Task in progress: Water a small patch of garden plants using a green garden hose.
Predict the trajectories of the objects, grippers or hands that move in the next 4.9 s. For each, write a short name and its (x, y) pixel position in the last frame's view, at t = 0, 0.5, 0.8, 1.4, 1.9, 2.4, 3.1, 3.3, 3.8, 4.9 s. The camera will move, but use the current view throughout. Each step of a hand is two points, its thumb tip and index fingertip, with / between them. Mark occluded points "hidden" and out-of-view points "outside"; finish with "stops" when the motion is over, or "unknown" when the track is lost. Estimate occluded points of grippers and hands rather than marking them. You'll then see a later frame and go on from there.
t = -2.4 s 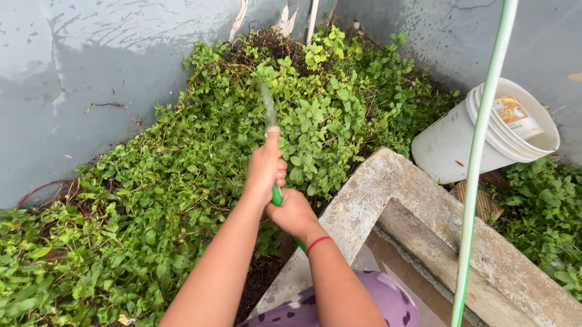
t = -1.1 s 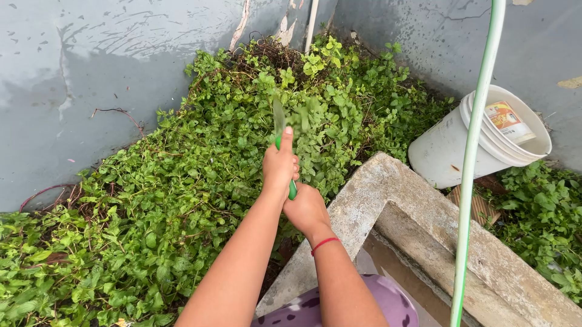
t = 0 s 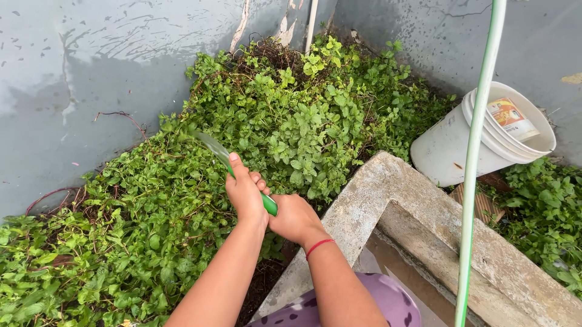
green and white garden hose: (269, 204) (266, 207) (242, 211) (233, 214) (236, 215) (241, 216) (243, 217) (245, 216) (245, 217) (233, 230)
left hand: (231, 155)/(246, 174) (224, 158)/(240, 178) (200, 165)/(215, 183) (194, 163)/(209, 180) (199, 163)/(213, 181) (227, 172)/(224, 180) (227, 171)/(226, 181) (230, 169)/(229, 179) (230, 171)/(227, 181) (206, 191)/(207, 200)
right hand: (268, 214)/(272, 214) (265, 216)/(268, 217) (239, 225)/(241, 228) (232, 225)/(236, 226) (233, 225)/(236, 223) (239, 227)/(241, 225) (237, 225)/(241, 224) (240, 224)/(245, 224) (241, 225)/(246, 224) (234, 243)/(235, 237)

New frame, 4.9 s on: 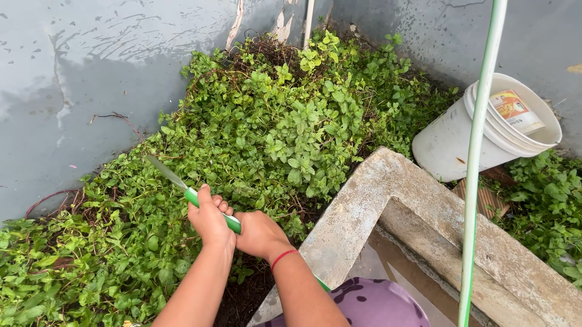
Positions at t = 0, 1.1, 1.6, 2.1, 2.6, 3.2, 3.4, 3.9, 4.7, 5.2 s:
green and white garden hose: (233, 223) (230, 231) (231, 232) (234, 231) (238, 232) (265, 211) (291, 173) (264, 212) (240, 233) (239, 243)
left hand: (205, 185)/(206, 195) (201, 200)/(205, 209) (203, 199)/(206, 208) (227, 185)/(223, 196) (254, 192)/(248, 200) (292, 185)/(282, 187) (297, 182)/(287, 184) (276, 172)/(270, 178) (222, 193)/(227, 205) (243, 196)/(248, 216)
right hand: (234, 237)/(235, 230) (234, 245)/(237, 237) (234, 247)/(237, 239) (234, 245)/(244, 243) (231, 246)/(239, 246) (248, 215)/(255, 211) (253, 210)/(259, 213) (253, 218)/(259, 218) (238, 248)/(246, 246) (229, 265)/(243, 264)

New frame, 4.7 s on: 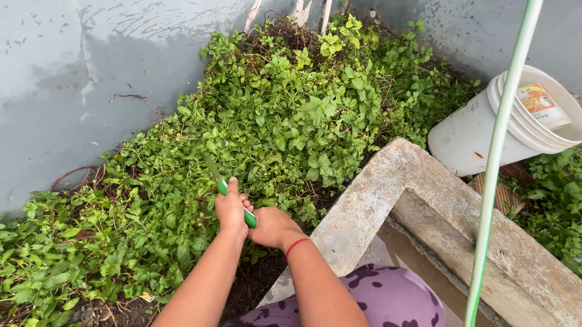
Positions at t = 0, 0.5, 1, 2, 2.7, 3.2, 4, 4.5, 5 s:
green and white garden hose: (249, 218) (247, 228) (249, 230) (256, 207) (234, 191) (244, 193) (242, 206) stops
left hand: (232, 178)/(237, 190) (252, 182)/(257, 202) (279, 190)/(267, 214) (228, 160)/(232, 176) (191, 135)/(191, 142) (217, 140)/(215, 150) (222, 153)/(219, 163) (214, 160)/(212, 169) (216, 157)/(214, 166)
right hand: (248, 233)/(255, 232) (238, 249)/(252, 249) (239, 251)/(253, 250) (257, 216)/(261, 214) (240, 222)/(258, 226) (255, 219)/(260, 217) (255, 230)/(265, 229) (255, 232)/(263, 229) (257, 227)/(263, 226)

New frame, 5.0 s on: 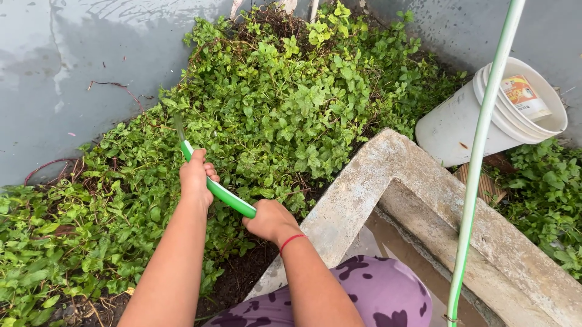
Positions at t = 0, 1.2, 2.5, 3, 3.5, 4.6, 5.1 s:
left hand: (203, 150)/(201, 159) (204, 152)/(201, 160) (193, 146)/(200, 162) (193, 145)/(200, 162) (172, 154)/(197, 166) (154, 168)/(182, 177) (172, 151)/(194, 166)

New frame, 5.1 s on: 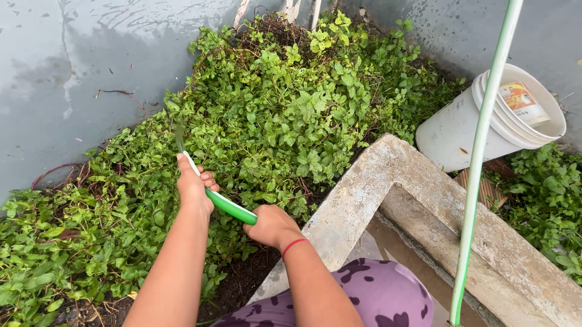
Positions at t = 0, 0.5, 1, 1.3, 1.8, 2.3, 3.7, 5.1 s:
green and white garden hose: (231, 207) (230, 207) (228, 211) (228, 212) (226, 216) (225, 221) (232, 214) (241, 202)
left hand: (176, 155)/(198, 170) (185, 151)/(203, 167) (195, 154)/(209, 171) (197, 153)/(209, 170) (223, 151)/(225, 174) (251, 176)/(234, 192) (264, 164)/(246, 182) (211, 139)/(224, 159)
right hand: (247, 228)/(253, 226) (246, 229)/(253, 227) (244, 233)/(252, 230) (243, 234)/(251, 231) (240, 240)/(250, 239) (239, 246)/(249, 245) (240, 240)/(256, 242) (235, 224)/(260, 224)

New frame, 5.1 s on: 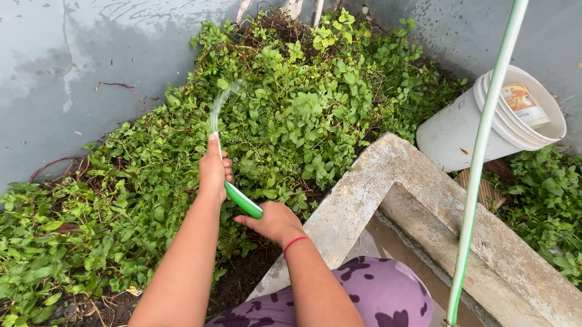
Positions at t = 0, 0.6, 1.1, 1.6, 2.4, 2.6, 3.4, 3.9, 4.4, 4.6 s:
green and white garden hose: (242, 200) (241, 200) (238, 206) (233, 210) (236, 208) (237, 209) (236, 200) (236, 208) (238, 205) (239, 200)
left hand: (212, 136)/(225, 156) (186, 158)/(208, 168) (177, 177)/(201, 183) (177, 191)/(196, 197) (196, 194)/(206, 200) (201, 192)/(211, 197) (205, 173)/(214, 181) (215, 161)/(219, 173) (217, 157)/(223, 169) (211, 151)/(224, 165)
right hand: (236, 222)/(260, 222) (235, 214)/(263, 225) (235, 220)/(265, 228) (236, 225)/(266, 231) (242, 223)/(272, 223) (241, 224)/(271, 223) (237, 217)/(263, 224) (233, 227)/(261, 237) (229, 223)/(257, 228) (229, 211)/(255, 227)

